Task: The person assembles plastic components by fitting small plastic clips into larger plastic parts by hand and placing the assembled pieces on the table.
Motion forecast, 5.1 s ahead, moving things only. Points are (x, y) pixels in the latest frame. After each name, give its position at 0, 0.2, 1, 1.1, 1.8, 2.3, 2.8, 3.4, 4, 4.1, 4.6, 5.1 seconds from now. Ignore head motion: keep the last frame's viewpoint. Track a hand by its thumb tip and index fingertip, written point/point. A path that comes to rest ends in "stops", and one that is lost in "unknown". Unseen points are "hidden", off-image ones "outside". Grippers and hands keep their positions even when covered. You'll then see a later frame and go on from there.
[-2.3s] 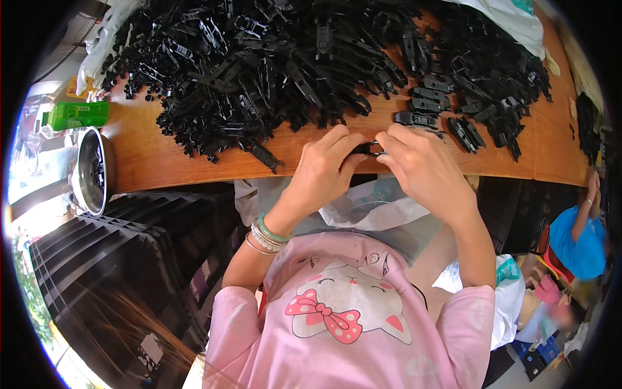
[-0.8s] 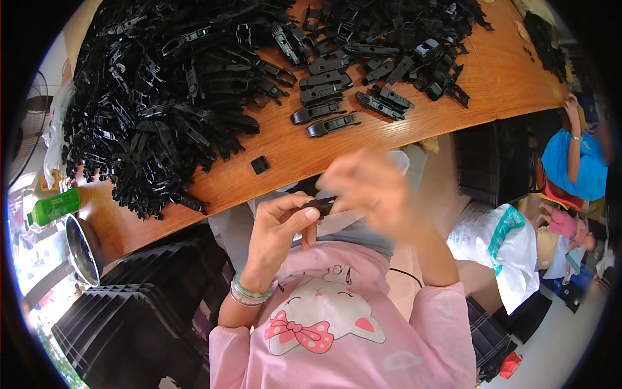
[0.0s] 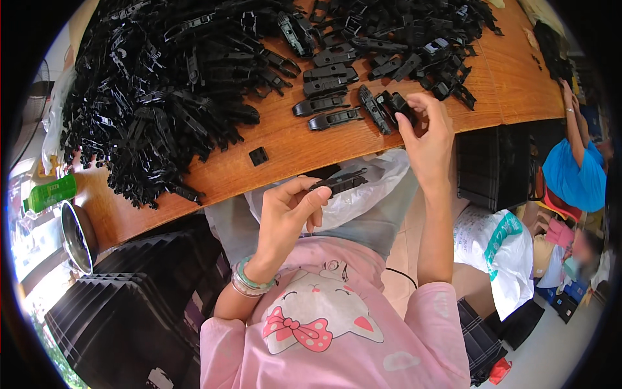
black plastic buckle lever: (403, 107) (415, 126) (359, 189) (364, 189) hidden hidden hidden hidden hidden hidden hidden hidden
black plastic buckle body: (374, 109) (374, 109) (374, 109) (374, 109) (390, 97) (355, 162) (357, 172) (345, 179) hidden hidden hidden hidden
black plastic buckle lever: (389, 108) (389, 108) (389, 108) (389, 108) (413, 105) (393, 163) (378, 175) (371, 180) hidden hidden hidden hidden
black plastic buckle body: (334, 119) (334, 119) (334, 119) (334, 119) (334, 119) (334, 119) (334, 119) (334, 119) (334, 148) (341, 171) (343, 176) (335, 152)
black plastic buckle lever: hidden hidden hidden hidden hidden (405, 68) (405, 68) (405, 68) (407, 71) (407, 72) (414, 90) (404, 113)
left hand: (325, 189)/(326, 193) (317, 178)/(322, 193) (342, 179)/(342, 193) (335, 161)/(334, 164) (369, 107)/(369, 97) (344, 128)/(349, 177) (338, 147)/(345, 192) (367, 186)/(357, 192) (327, 159)/(319, 146) (334, 182)/(326, 161) (333, 170)/(337, 162) (319, 149)/(329, 142)
right hand: (398, 116)/(408, 101) (400, 139)/(412, 106) (351, 200)/(354, 173) (355, 199)/(357, 175) (409, 122)/(415, 102) (370, 179)/(385, 147) (359, 185)/(370, 161) (359, 193)/(364, 169) (391, 85)/(385, 70) (411, 79)/(402, 62) (402, 90)/(411, 80) (415, 122)/(412, 104)

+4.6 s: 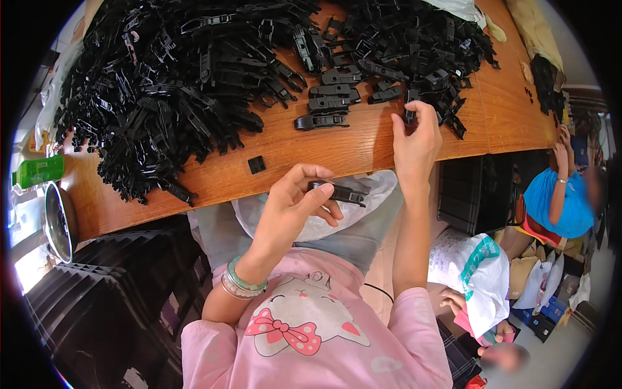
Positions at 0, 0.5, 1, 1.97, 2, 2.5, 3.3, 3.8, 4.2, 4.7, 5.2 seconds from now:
black plastic buckle body: (337, 193) (332, 169) (335, 175) (339, 186) (338, 187) (341, 189) hidden hidden hidden hidden hidden
black plastic buckle lever: (410, 117) (399, 137) (357, 176) (359, 188) (358, 189) (361, 190) hidden hidden hidden hidden hidden
black plastic buckle body: hidden hidden hidden hidden hidden hidden (359, 78) (330, 159) (318, 170) (340, 176) hidden
black plastic buckle lever: (386, 94) (386, 94) (386, 94) (386, 94) (386, 94) (386, 94) (377, 97) (359, 165) (341, 174) (361, 182) hidden
left hand: (327, 185)/(331, 178) (316, 165)/(325, 158) (312, 166)/(325, 159) (338, 162)/(353, 181) (331, 158)/(352, 181) (322, 153)/(318, 165) (365, 89)/(354, 79) (314, 139)/(325, 176) (347, 176)/(340, 187) (336, 160)/(338, 186) (319, 131)/(308, 113)
right hand: (397, 115)/(408, 106) (407, 147)/(406, 130) (357, 186)/(360, 159) (344, 199)/(352, 173) (344, 198)/(351, 173) (350, 203)/(355, 175) (372, 114)/(380, 97) (363, 171)/(369, 147) (348, 187)/(342, 160) (347, 192)/(353, 165) (390, 106)/(389, 95)

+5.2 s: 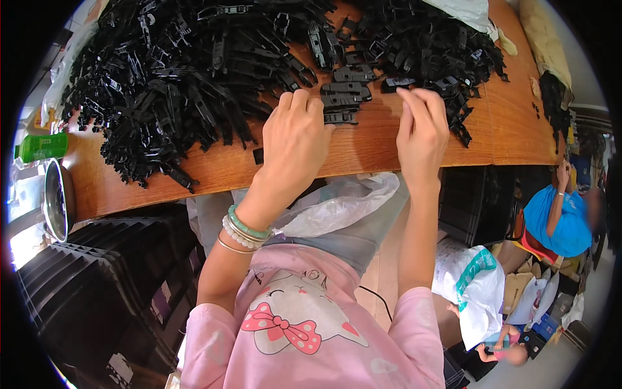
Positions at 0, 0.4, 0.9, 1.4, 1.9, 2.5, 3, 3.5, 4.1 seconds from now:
black plastic buckle body: (336, 117) (338, 132) (359, 220) (310, 195) (316, 204) (307, 206) (317, 209) hidden hidden
black plastic buckle lever: (398, 85) (379, 82) (388, 112) (337, 193) (339, 210) (337, 216) (336, 210) hidden hidden
black forked plastic part: hidden (248, 146) (248, 146) (248, 146) (248, 146) (248, 146) (248, 146) (248, 144) (280, 126)
small black plastic clip: hidden hidden (230, 134) (230, 134) (230, 134) (230, 134) (230, 134) (249, 159) (271, 189)
left hand: (327, 128)/(318, 109) (331, 145)/(330, 127) (362, 225)/(365, 209) (303, 193)/(308, 180) (313, 200)/(316, 186) (333, 211)/(335, 218) (302, 189)/(321, 219) (237, 152)/(233, 145) (287, 186)/(267, 175)
right hand: (399, 108)/(399, 98) (382, 101)/(374, 87) (389, 118)/(392, 106) (340, 200)/(345, 174) (330, 223)/(338, 191) (320, 231)/(332, 198) (323, 221)/(336, 193) (262, 153)/(264, 145) (256, 127)/(266, 128)

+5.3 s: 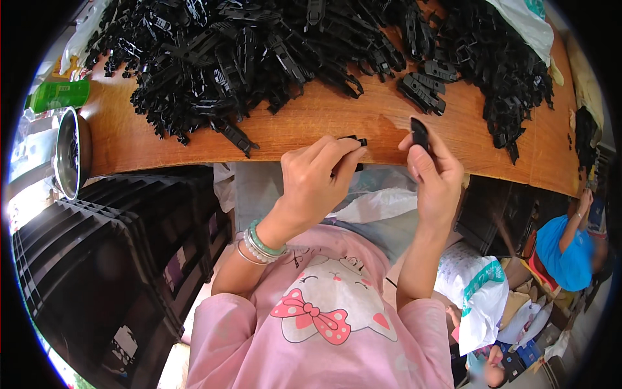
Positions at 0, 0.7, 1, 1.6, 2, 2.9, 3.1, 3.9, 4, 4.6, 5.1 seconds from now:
black forked plastic part: (420, 136) (379, 154) (374, 154) (381, 154) (372, 191) (372, 200) (370, 203) (421, 130) (424, 129) (438, 122) (438, 122)
small black plastic clip: (357, 142) (351, 151) (352, 151) (346, 146) (357, 188) (357, 195) (356, 199) hidden hidden hidden hidden
black forked plastic part: (237, 137) (237, 137) (237, 137) (237, 137) (237, 137) (237, 137) (237, 137) (237, 137) (237, 137) (263, 140) (408, 137)
left hand: (356, 151)/(352, 148) (352, 162)/(351, 142) (351, 163)/(353, 142) (346, 156)/(344, 138) (365, 207)/(367, 195) (367, 210)/(362, 215) (365, 218)/(364, 217) (288, 167)/(288, 155) (246, 158)/(243, 150) (238, 139)/(231, 131) (251, 135)/(243, 125)
right hand: (415, 147)/(413, 121) (379, 172)/(379, 140) (380, 173)/(376, 141) (378, 172)/(381, 143) (371, 203)/(368, 173) (372, 215)/(372, 186) (376, 217)/(374, 186) (412, 143)/(418, 121) (400, 134)/(402, 116) (270, 151)/(281, 134) (400, 156)/(424, 113)

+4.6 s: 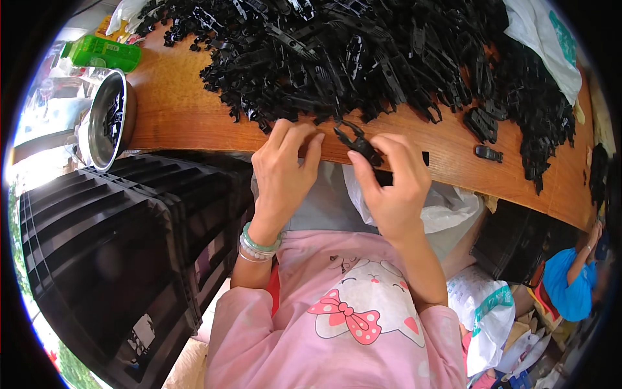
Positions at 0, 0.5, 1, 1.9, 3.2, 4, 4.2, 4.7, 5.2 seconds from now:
black forked plastic part: (361, 146) (476, 165) (470, 176) (441, 171) (438, 176) (438, 202) (436, 210) (424, 208) (484, 165)
small black plastic clip: hidden hidden (326, 128) (417, 164) (416, 170) (428, 198) (426, 205) (414, 202) hidden
left hand: (314, 139)/(311, 131) (329, 138)/(325, 127) (327, 135)/(325, 126) (414, 175)/(418, 157) (411, 179)/(418, 162) (429, 202)/(424, 195) (437, 215)/(429, 213) (427, 212)/(420, 209) (365, 127)/(357, 119)
right hand: (354, 157)/(371, 143) (465, 178)/(485, 145) (460, 188)/(475, 159) (439, 184)/(445, 155) (439, 189)/(445, 161) (430, 214)/(442, 183) (428, 220)/(437, 192) (423, 221)/(428, 195) (412, 121)/(418, 103)

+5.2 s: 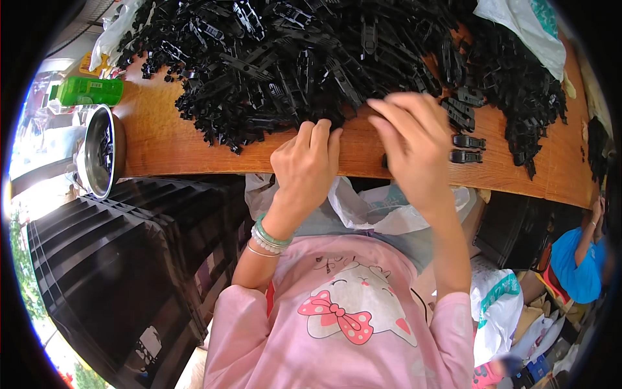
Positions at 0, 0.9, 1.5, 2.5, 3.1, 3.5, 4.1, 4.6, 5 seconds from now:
black forked plastic part: hidden (450, 142) (441, 168) (412, 171) (427, 184) (413, 219) (420, 215) (424, 175) (435, 157)
small black plastic clip: hidden (332, 134) (392, 163) (393, 170) (412, 183) (396, 223) (405, 212) hidden hidden
left hand: (336, 134)/(326, 127) (331, 142)/(323, 140) (390, 174)/(387, 155) (390, 180)/(398, 159) (394, 185)/(391, 165) (405, 233)/(410, 228) (411, 219)/(404, 225) (381, 186)/(373, 182) (338, 147)/(328, 140)
right hand: (379, 122)/(381, 104) (448, 154)/(457, 116) (433, 173)/(437, 151) (417, 191)/(419, 163) (419, 198)/(420, 169) (410, 227)/(406, 201) (412, 231)/(413, 203) (420, 195)/(423, 170) (393, 126)/(401, 102)

